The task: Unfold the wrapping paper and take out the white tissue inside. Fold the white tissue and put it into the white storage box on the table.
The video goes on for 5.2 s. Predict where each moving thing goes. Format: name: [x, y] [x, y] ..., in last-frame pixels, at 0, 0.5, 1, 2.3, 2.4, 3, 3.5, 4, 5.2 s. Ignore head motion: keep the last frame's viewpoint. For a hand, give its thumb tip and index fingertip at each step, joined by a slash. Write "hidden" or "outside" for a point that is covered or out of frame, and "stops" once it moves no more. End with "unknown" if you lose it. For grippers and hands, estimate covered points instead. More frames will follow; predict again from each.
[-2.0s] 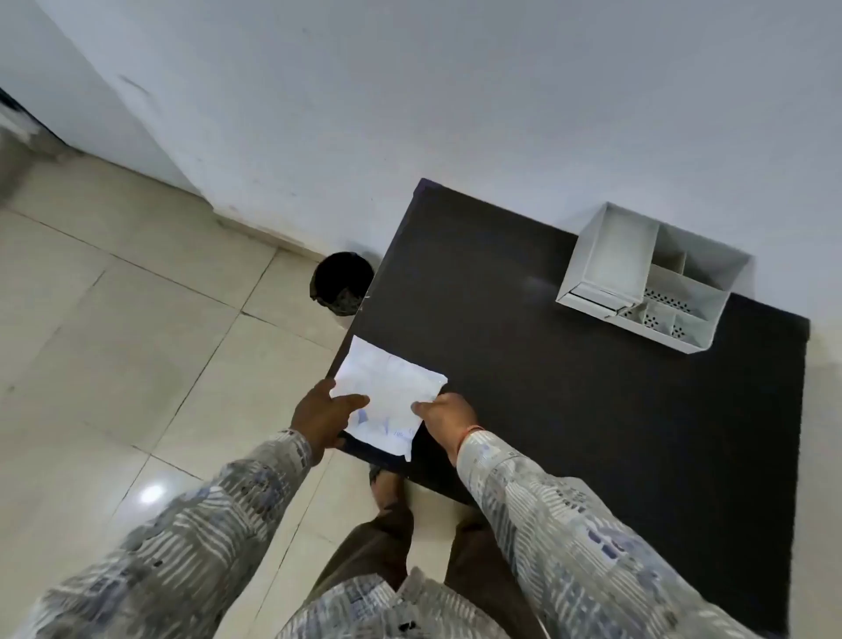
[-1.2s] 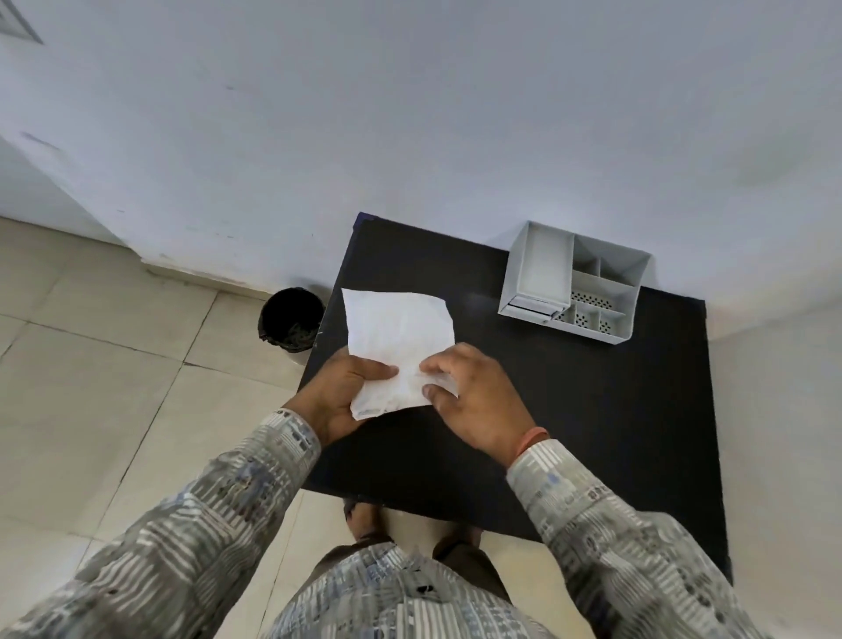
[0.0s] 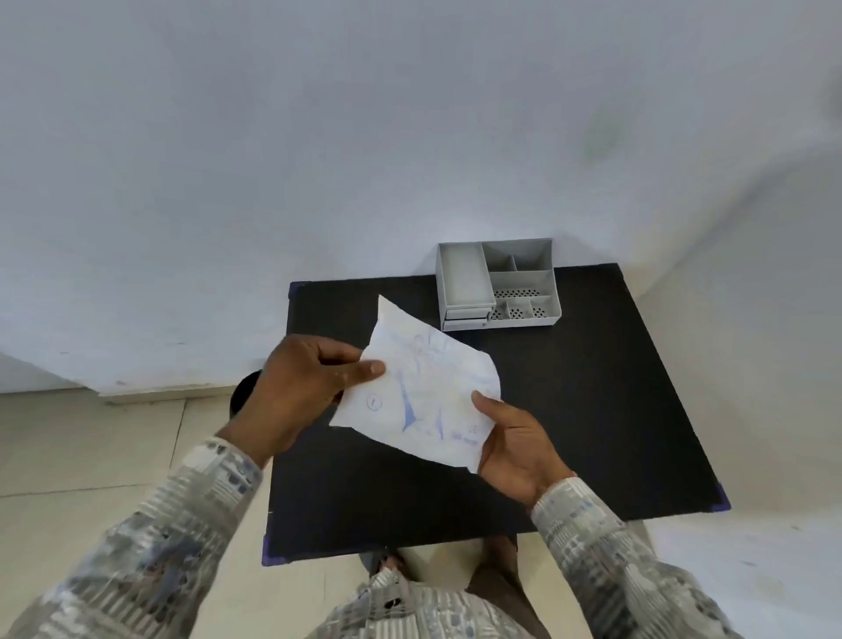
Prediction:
white wrapping paper with blue print: [421, 391] [422, 393] [405, 410] [394, 451] [421, 453] stops
white tissue: hidden hidden [479, 415] [497, 425] [499, 414] [510, 354] [524, 312] [530, 282] [544, 287]
left hand: [380, 363]/[377, 363] [388, 353]/[389, 354] [388, 387]/[392, 372] [367, 428]/[353, 400] [416, 424]/[410, 397] [471, 396]/[481, 382] [530, 353]/[516, 325] [567, 327]/[539, 303] [499, 221]/[479, 209]
right hand: [465, 400]/[447, 385] [471, 400]/[443, 390] [465, 417]/[449, 402] [518, 409]/[509, 398] [522, 395]/[512, 384] [528, 325]/[510, 314] [513, 260]/[495, 250] [547, 275]/[530, 263] [568, 313]/[561, 288]

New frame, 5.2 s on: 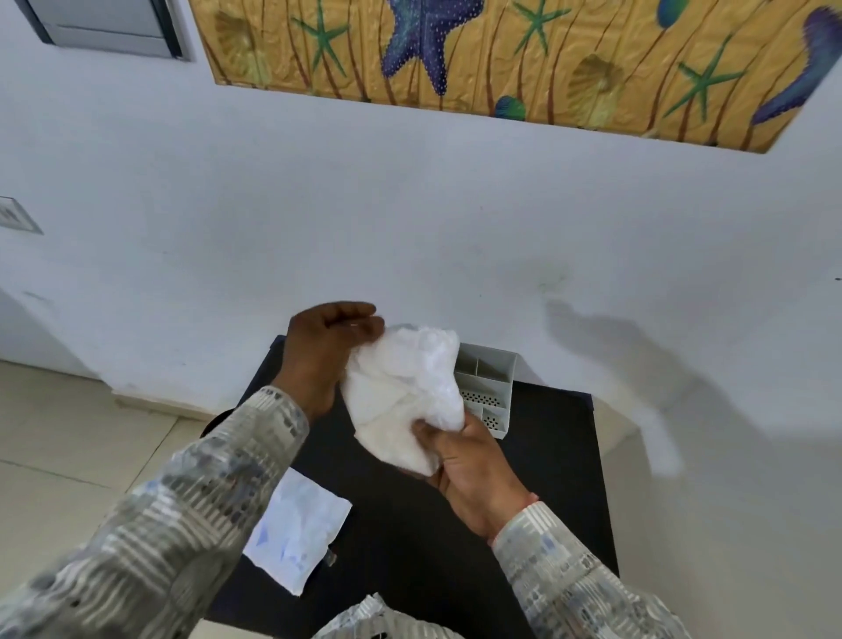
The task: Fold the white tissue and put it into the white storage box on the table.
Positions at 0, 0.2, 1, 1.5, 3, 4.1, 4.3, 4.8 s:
white tissue: [403, 393] [415, 370] [378, 384] [357, 382] [389, 411] [439, 449] stops
left hand: [378, 325]/[371, 311] [399, 329]/[411, 349] [375, 407]/[381, 381] [328, 335]/[326, 328] [385, 439]/[389, 414] [387, 404]/[390, 403] [392, 403]/[396, 400] [391, 428]/[390, 426]
right hand: [413, 422]/[410, 397] [414, 402]/[410, 383] [444, 347]/[421, 352] [368, 409]/[368, 388] [383, 448]/[390, 441] [438, 473]/[443, 458] stops

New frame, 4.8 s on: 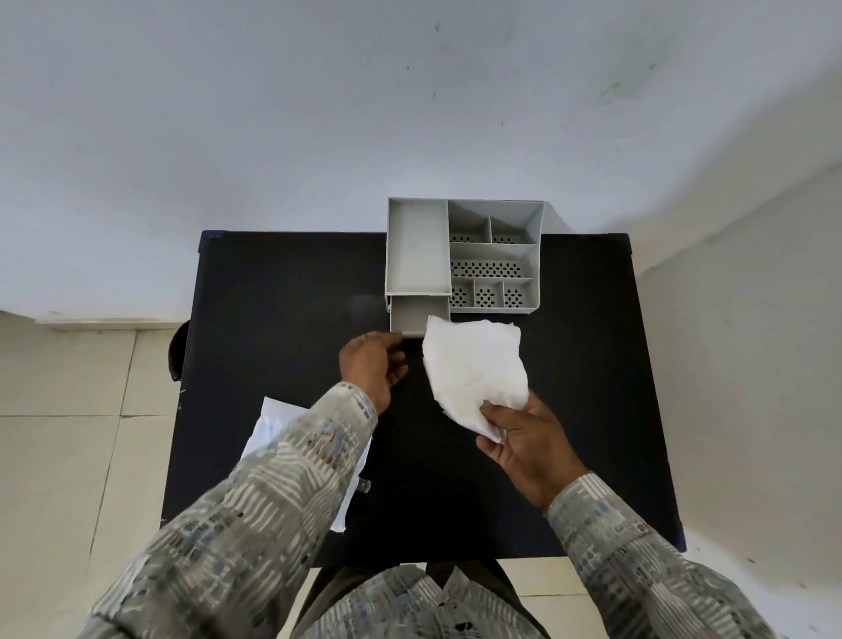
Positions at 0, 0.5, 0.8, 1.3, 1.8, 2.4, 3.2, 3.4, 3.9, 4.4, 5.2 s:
white tissue: [475, 372] [470, 374] [466, 380] [461, 376] [441, 363] [419, 360] [419, 337] [417, 328] [419, 326] [413, 310] [404, 339]
small white storage box drawer: [417, 316] [411, 330] [411, 332] [404, 338] [396, 320] stops
left hand: [399, 341]/[397, 336] [401, 372]/[390, 366] [399, 375]/[388, 369] [391, 380]/[382, 374] [398, 365]/[403, 384] [407, 394]/[400, 374] [397, 355]/[395, 339] [393, 352]/[396, 345] [394, 356]/[392, 342] [392, 331]/[393, 307] [410, 379]/[396, 314]
right hand: [480, 406]/[486, 379] [476, 408]/[482, 381] [473, 414]/[479, 386] [467, 413]/[471, 385] [451, 394]/[455, 364] [442, 395]/[436, 374] [449, 350]/[438, 333] [443, 350]/[434, 339] [435, 345]/[436, 329] [415, 357]/[405, 306] [409, 347]/[399, 291]

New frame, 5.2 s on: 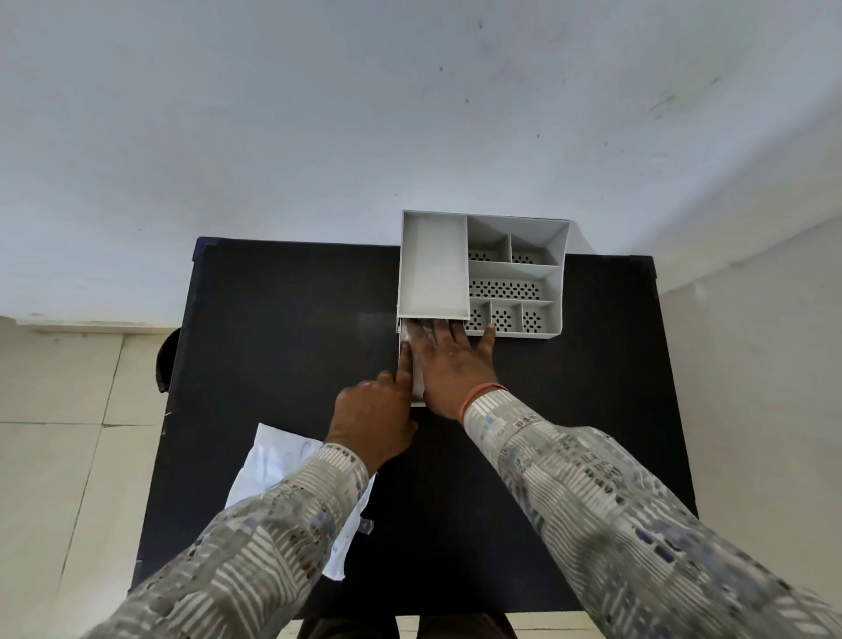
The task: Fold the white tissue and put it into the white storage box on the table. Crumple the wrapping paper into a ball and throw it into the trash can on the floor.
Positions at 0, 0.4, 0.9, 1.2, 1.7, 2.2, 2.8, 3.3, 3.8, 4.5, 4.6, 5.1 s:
white wrapping paper with blue print: [272, 462] [272, 462] [272, 462] [272, 462] [272, 462] [272, 462] [272, 462] [272, 462] [272, 462] [273, 519] [267, 516] [124, 518]
white tissue: [417, 366] [421, 355] [425, 343] [427, 347] [438, 345] [431, 344] [436, 335] [438, 330] hidden hidden hidden hidden
small white storage box drawer: [418, 365] [418, 365] [431, 361] [435, 363] [442, 361] [436, 353] [438, 343] [438, 333] [434, 328] stops
left hand: [422, 411]/[409, 339] [415, 394]/[411, 340] [421, 394]/[414, 334] [413, 393]/[412, 333] [414, 386]/[414, 321] [407, 374]/[418, 335] [415, 362]/[421, 321] [426, 356]/[418, 351] [422, 362]/[421, 331] [307, 507]/[263, 456] [304, 501]/[274, 446] [167, 466]/[164, 446]
right hand: [422, 376]/[413, 313] [415, 357]/[411, 322] [431, 398]/[431, 338] [429, 385]/[430, 328] [443, 398]/[432, 358] [446, 375]/[440, 346] [452, 368]/[450, 359] [444, 370]/[447, 351] [442, 378]/[441, 343] [314, 478]/[318, 479] [293, 466]/[290, 472] [245, 449]/[237, 421]

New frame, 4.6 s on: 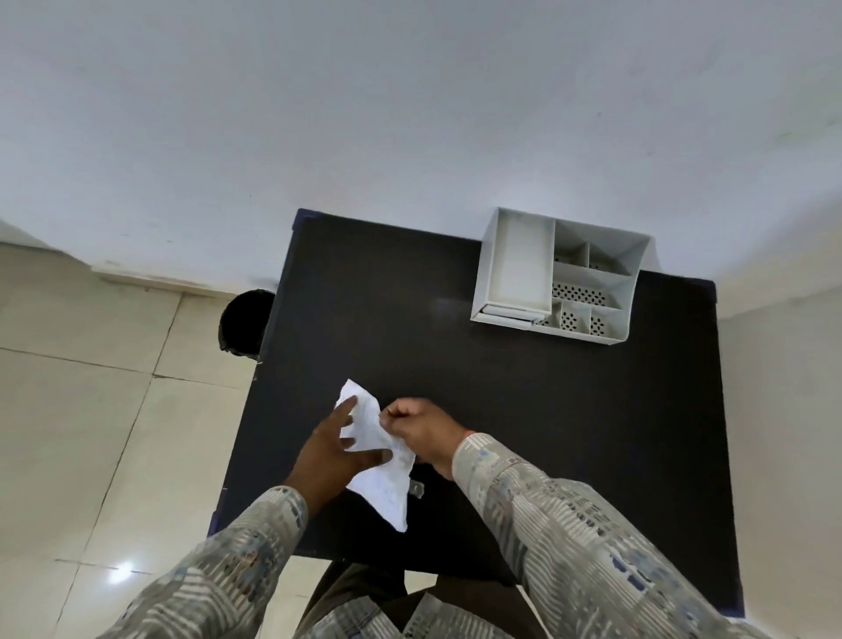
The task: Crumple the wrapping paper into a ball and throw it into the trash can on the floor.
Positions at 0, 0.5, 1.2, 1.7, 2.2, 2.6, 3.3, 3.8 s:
white wrapping paper with blue print: [375, 455] [335, 438] hidden hidden outside outside [191, 290] hidden
left hand: [388, 453]/[358, 403] [327, 389]/[324, 373] outside/[153, 579] outside outside outside [172, 284]/[170, 294] [201, 303]/[197, 309]
right hand: [381, 421]/[376, 426] [399, 383]/[390, 360] [157, 563]/[183, 501] outside outside outside [215, 311]/[220, 311] [245, 332]/[256, 331]

